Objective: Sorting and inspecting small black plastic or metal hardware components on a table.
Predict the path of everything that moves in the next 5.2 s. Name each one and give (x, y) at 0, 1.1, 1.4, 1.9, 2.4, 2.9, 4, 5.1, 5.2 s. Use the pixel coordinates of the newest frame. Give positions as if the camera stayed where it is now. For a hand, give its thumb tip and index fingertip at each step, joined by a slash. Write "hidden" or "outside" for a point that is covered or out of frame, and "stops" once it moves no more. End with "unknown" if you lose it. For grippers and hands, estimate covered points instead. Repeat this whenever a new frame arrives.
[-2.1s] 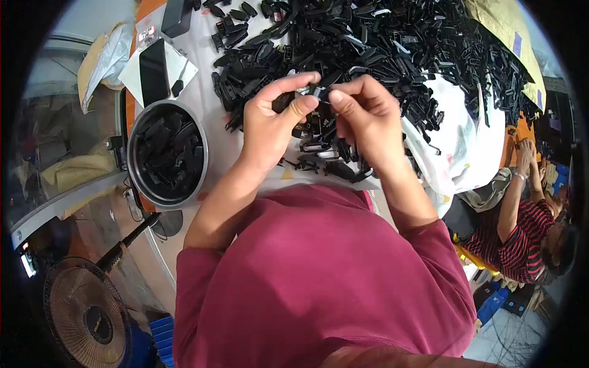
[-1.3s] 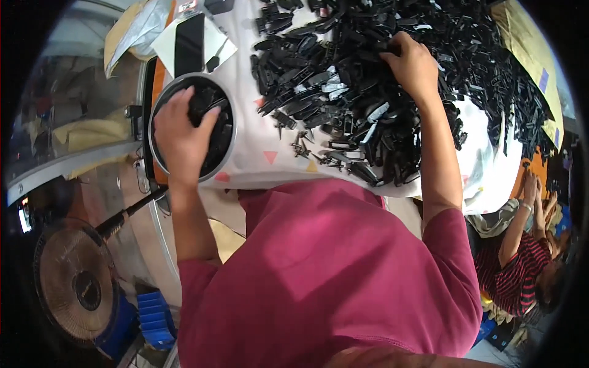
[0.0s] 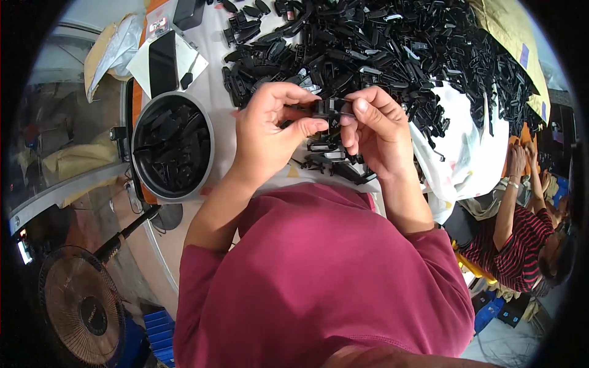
black plastic clip body: hidden hidden hidden (313, 91) (320, 107) (314, 108) hidden hidden hidden
black plastic clip lever: hidden hidden (360, 66) (342, 90) (343, 109) (333, 109) hidden hidden hidden
left hand: (323, 123)/(307, 91) (235, 89)/(238, 85) (278, 87)/(270, 83) (301, 94)/(305, 84) (310, 106)/(317, 98) (303, 102)/(312, 93) (250, 77)/(244, 70) (331, 103)/(322, 74) (331, 107)/(317, 78)
right hand: (361, 99)/(352, 98) (360, 55)/(363, 49) (359, 63)/(355, 56) (357, 80)/(345, 78) (354, 104)/(351, 104) (340, 106)/(339, 103) (370, 58)/(374, 49) (351, 85)/(343, 84) (355, 87)/(346, 87)

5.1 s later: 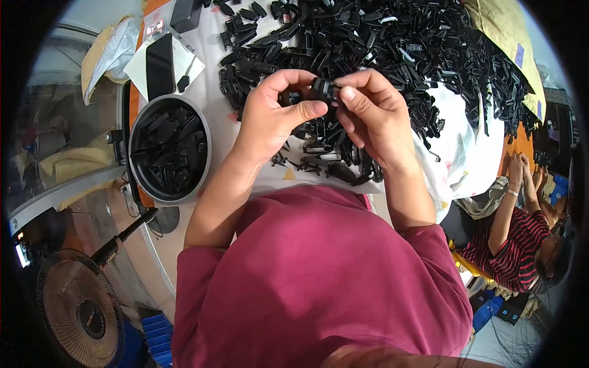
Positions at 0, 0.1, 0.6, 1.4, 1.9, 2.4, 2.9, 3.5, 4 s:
black plastic clip body: (317, 89) (317, 91) (312, 108) (243, 120) hidden hidden hidden hidden hidden
black plastic clip lever: (337, 93) (339, 95) (334, 106) (258, 132) hidden hidden hidden hidden hidden
black plastic clip body: hidden hidden hidden hidden hidden (305, 83) (310, 87) (304, 104) (307, 108)
black plastic clip lever: hidden hidden hidden hidden hidden (340, 87) (329, 93) (324, 107) (322, 112)
left hand: (327, 105)/(317, 77) (327, 109)/(313, 81) (322, 119)/(309, 98) (235, 119)/(234, 109) (260, 98)/(258, 92) (309, 97)/(301, 76) (313, 100)/(307, 72) (304, 115)/(308, 91) (306, 116)/(306, 92)
right hand: (346, 87)/(338, 86) (350, 88)/(341, 89) (340, 100)/(341, 104) (316, 99)/(319, 91) (380, 57)/(373, 47) (328, 90)/(333, 79) (330, 100)/(330, 91) (337, 117)/(327, 95) (335, 122)/(334, 107)

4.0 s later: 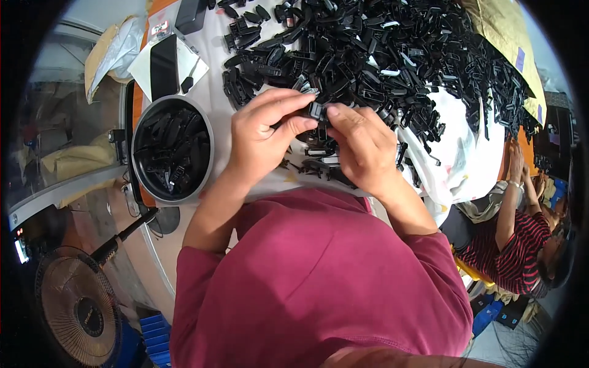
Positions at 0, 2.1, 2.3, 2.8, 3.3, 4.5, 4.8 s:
black plastic clip body: hidden (301, 97) (314, 104) (315, 98) (308, 103) hidden hidden
black plastic clip lever: hidden (367, 84) (345, 94) (347, 89) (330, 103) hidden hidden
left hand: (308, 119)/(309, 95) (307, 110)/(308, 86) (328, 115)/(321, 88) (326, 114)/(317, 88) (310, 112)/(309, 85) (279, 65)/(274, 62) (302, 84)/(303, 65)
right hand: (337, 126)/(336, 111) (370, 90)/(367, 63) (354, 98)/(349, 65) (352, 99)/(349, 72) (350, 119)/(336, 96) (347, 71)/(355, 65) (346, 69)/(350, 53)

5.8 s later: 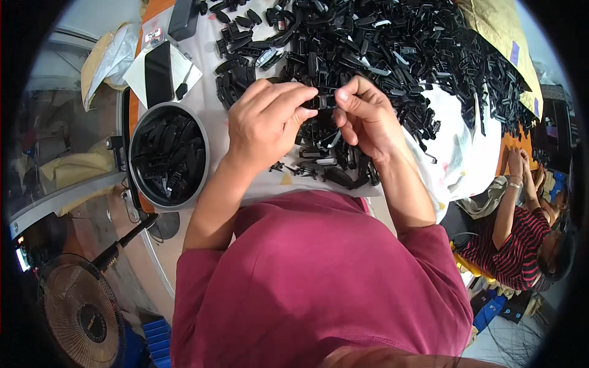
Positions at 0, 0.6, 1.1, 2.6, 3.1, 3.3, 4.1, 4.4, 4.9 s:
black plastic clip body: (312, 102) (255, 125) hidden hidden hidden hidden hidden hidden hidden
black plastic clip lever: (331, 101) (272, 131) hidden hidden hidden hidden hidden hidden hidden
black plastic clip lever: hidden hidden hidden (335, 89) (332, 96) (331, 105) hidden hidden hidden
left hand: (312, 110)/(310, 88) (238, 119)/(243, 113) (250, 101)/(251, 85) (313, 113)/(311, 95) (307, 108)/(301, 87) (308, 113)/(302, 90) (237, 62)/(236, 56) (267, 65)/(255, 60) (293, 75)/(290, 71)
right hand: (344, 88)/(345, 95) (308, 120)/(316, 114) (360, 78)/(366, 72) (334, 83)/(328, 76) (341, 95)/(335, 92) (336, 101)/(332, 99) (346, 69)/(341, 58) (352, 67)/(348, 56) (345, 70)/(343, 59)

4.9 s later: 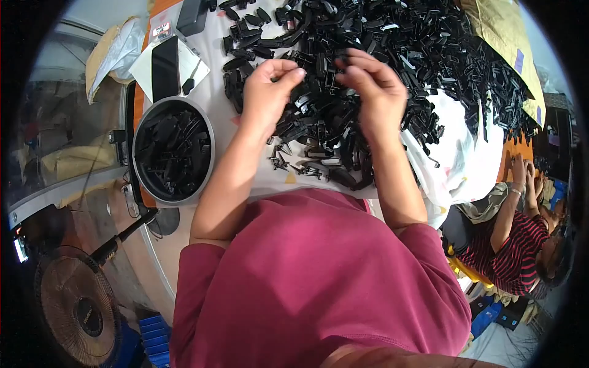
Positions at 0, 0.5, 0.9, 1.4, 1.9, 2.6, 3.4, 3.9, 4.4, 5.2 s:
black plastic clip body: hidden (360, 84) (352, 89) (346, 83) (332, 97) (278, 108) hidden hidden hidden hidden
black plastic clip lever: (342, 64) (400, 87) (375, 74) (374, 88) (354, 102) (292, 110) hidden hidden hidden hidden
black plastic clip body: hidden hidden hidden hidden hidden hidden (304, 74) (326, 80) (319, 74) (330, 89)
black plastic clip lever: hidden hidden hidden hidden hidden hidden (371, 76) (343, 85) hidden hidden
black plastic clip lever: hidden hidden hidden hidden hidden hidden hidden hidden (364, 73) (346, 95)
left hand: (301, 74)/(299, 70) (360, 92)/(350, 81) (353, 85)/(354, 78) (345, 95)/(335, 81) (334, 104)/(336, 85) (268, 86)/(278, 84) (304, 78)/(303, 62) (325, 73)/(334, 66) (319, 76)/(322, 62) (337, 97)/(336, 79)
right hand: (353, 70)/(352, 59) (412, 91)/(403, 81) (377, 81)/(379, 66) (372, 95)/(377, 71) (363, 114)/(358, 90) (349, 104)/(351, 93) (380, 60)/(368, 48) (349, 69)/(353, 74) (372, 77)/(371, 65) (353, 108)/(350, 89)

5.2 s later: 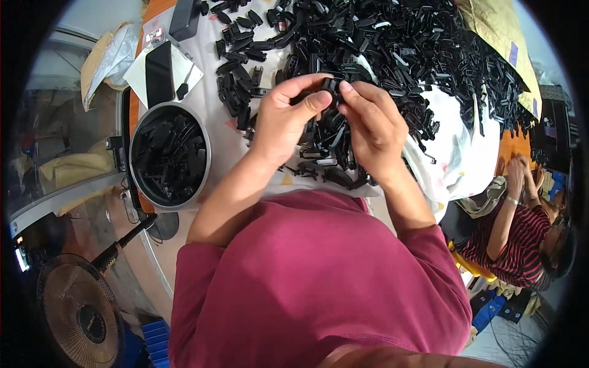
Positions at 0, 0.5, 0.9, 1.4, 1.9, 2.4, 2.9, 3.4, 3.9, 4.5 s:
black plastic clip body: (324, 89) (205, 128) hidden hidden hidden hidden hidden hidden hidden hidden
black plastic clip body: hidden hidden hidden (304, 90) (314, 97) (320, 99) (321, 109) (318, 113) (231, 140) hidden
black plastic clip lever: hidden hidden hidden (345, 77) (337, 91) (343, 98) (342, 108) (331, 106) (242, 146) hidden
left hand: (331, 97)/(330, 78) (208, 138)/(204, 122) (224, 111)/(214, 105) (297, 88)/(304, 74) (318, 108)/(320, 80) (322, 112)/(326, 83) (314, 117)/(322, 91) (313, 109)/(315, 93) (210, 131)/(213, 122) (189, 115)/(175, 110)
right hand: (348, 107)/(344, 88) (322, 124)/(326, 109) (334, 81)/(336, 71) (357, 70)/(347, 59) (358, 75)/(344, 76) (358, 88)/(350, 95) (355, 95)/(355, 103) (325, 113)/(328, 116) (265, 144)/(261, 127) (335, 108)/(335, 97)

